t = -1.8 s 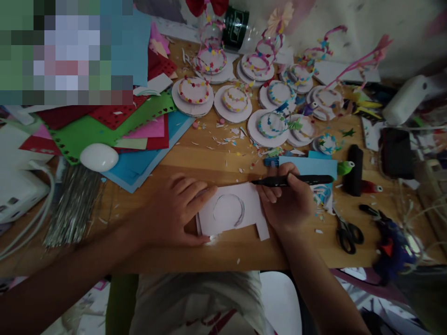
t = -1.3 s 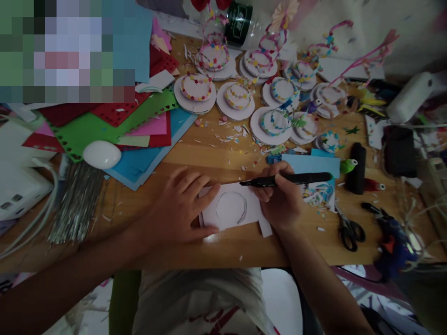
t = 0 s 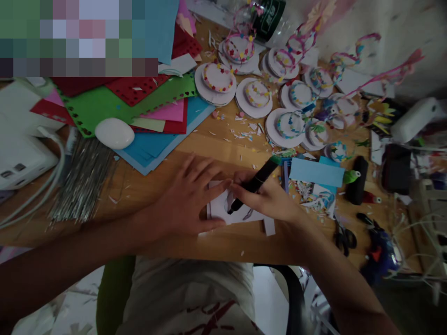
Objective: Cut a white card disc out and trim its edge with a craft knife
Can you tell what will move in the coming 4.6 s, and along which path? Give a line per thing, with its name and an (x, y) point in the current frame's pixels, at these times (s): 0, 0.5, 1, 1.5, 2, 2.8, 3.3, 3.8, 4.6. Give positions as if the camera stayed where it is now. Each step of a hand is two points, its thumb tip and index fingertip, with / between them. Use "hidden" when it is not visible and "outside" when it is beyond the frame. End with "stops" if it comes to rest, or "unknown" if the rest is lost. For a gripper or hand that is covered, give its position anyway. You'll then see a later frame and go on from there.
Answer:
black marker with green end: (256, 182) (256, 178) (267, 177) (285, 180) (302, 200) (305, 208) (304, 216) (300, 215) (293, 213)
right hand: (229, 187)/(240, 199) (230, 178)/(236, 191) (245, 169)/(245, 186) (261, 165)/(258, 183) (275, 179)/(264, 192) (276, 189)/(269, 206) (273, 195)/(265, 211) unknown

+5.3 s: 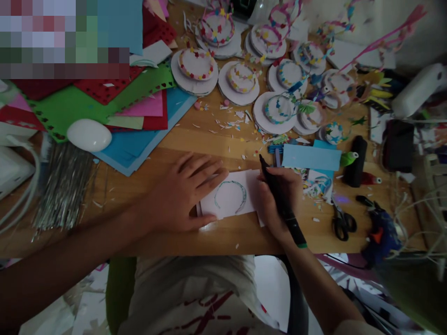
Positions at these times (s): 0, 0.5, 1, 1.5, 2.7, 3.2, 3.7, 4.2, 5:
black marker with green end: (281, 201) (282, 202) (304, 219) (273, 219) outside (304, 291) (297, 229) (279, 215) (277, 210)
white card stencil with round hole: (229, 196) (229, 196) (229, 196) (229, 196) (293, 250) (229, 210) (226, 204) (225, 200) (224, 199)
right hand: (262, 184)/(268, 172) (262, 185)/(267, 173) (264, 201)/(272, 200) (233, 209)/(245, 213) (364, 262)/(431, 268) (273, 250)/(292, 245) (265, 208)/(286, 202) (254, 199)/(271, 193) (254, 195)/(269, 188)

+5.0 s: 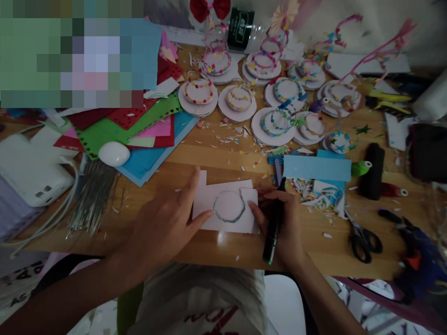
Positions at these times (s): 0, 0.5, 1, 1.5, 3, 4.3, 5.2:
black marker with green end: (275, 221) (273, 224) (269, 221) (268, 221) (255, 202) (256, 199) (261, 198)
left hand: (208, 209)/(198, 170) (224, 235)/(219, 188) (226, 232)/(219, 189) stops
right hand: (253, 205)/(266, 198) (251, 206)/(263, 199) (250, 208)/(259, 200) (248, 207)/(258, 200) (221, 198)/(234, 210) (234, 203)/(247, 211) (238, 202)/(251, 210)

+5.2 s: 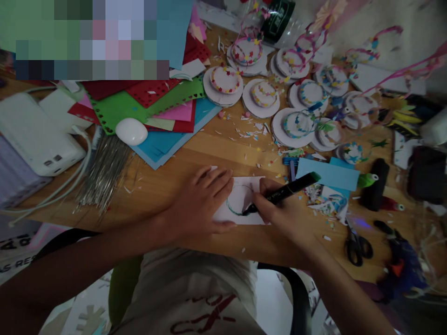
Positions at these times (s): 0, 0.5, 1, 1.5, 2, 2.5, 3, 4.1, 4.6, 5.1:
black marker with green end: (281, 195) (288, 189) (325, 183) (317, 218) (309, 251) (317, 238) (309, 225) hidden (314, 209) (314, 209)
white card stencil with round hole: (238, 203) (238, 203) (238, 203) (171, 154) (180, 228) (216, 178) (233, 150) stops
white card with drawn circle: (240, 197) (240, 197) (240, 197) (240, 197) (240, 197) (240, 197) (240, 197) (258, 234) (256, 244) (233, 217)
left hand: (235, 223)/(234, 182) (234, 223)/(234, 181) (233, 222)/(234, 182) (162, 178)/(170, 151) (172, 244)/(154, 214) (209, 204)/(211, 158) (232, 183)/(232, 147) (234, 267)/(258, 228) (227, 234)/(217, 220) (211, 245)/(195, 264)
right hand: (255, 195)/(269, 205) (263, 191)/(277, 200) (285, 178)/(301, 190) unknown

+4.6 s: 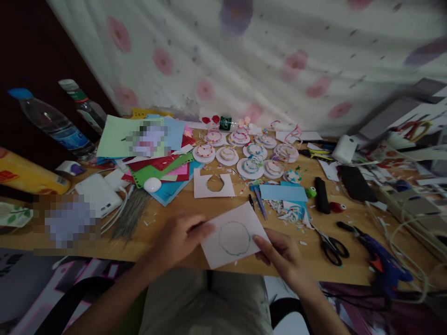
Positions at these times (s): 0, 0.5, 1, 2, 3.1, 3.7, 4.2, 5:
black marker with green end: (251, 202) (251, 202) (258, 216) (237, 209) (235, 210) (233, 212) (238, 209) (251, 206)
white card with drawn circle: (233, 237) (217, 222) (217, 232) (223, 239) stops
left hand: (210, 223)/(207, 224) (201, 229)/(195, 255) (205, 235)/(201, 254) (209, 236)/(204, 256) stops
right hand: (256, 235)/(259, 256) (266, 217)/(261, 231) (263, 215)/(250, 205) (227, 210)/(237, 213) (225, 212)/(235, 216) (224, 215)/(233, 219) (231, 209)/(240, 211) (242, 205)/(247, 213)

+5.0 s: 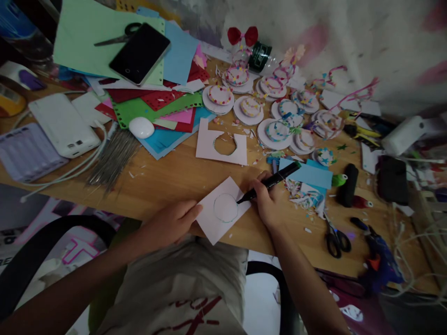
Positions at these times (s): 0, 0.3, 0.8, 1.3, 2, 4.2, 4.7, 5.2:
black marker with green end: (269, 183) (268, 182) (268, 185) (254, 197) (335, 213) (280, 195) stops
white card with drawn circle: (223, 210) (223, 210) (223, 210) (220, 210) (218, 204) hidden (220, 195) (220, 195)
left hand: (207, 206)/(195, 224) (206, 206)/(195, 223) (206, 206)/(197, 223) (205, 206)/(196, 225) (198, 208)/(189, 222) unknown
right hand: (253, 178)/(256, 188) (251, 180)/(255, 189) (251, 182)/(256, 190) (239, 194)/(243, 204) (307, 193)/(309, 187) (388, 246)/(393, 253) (345, 178)/(342, 176) (391, 222)/(386, 229)

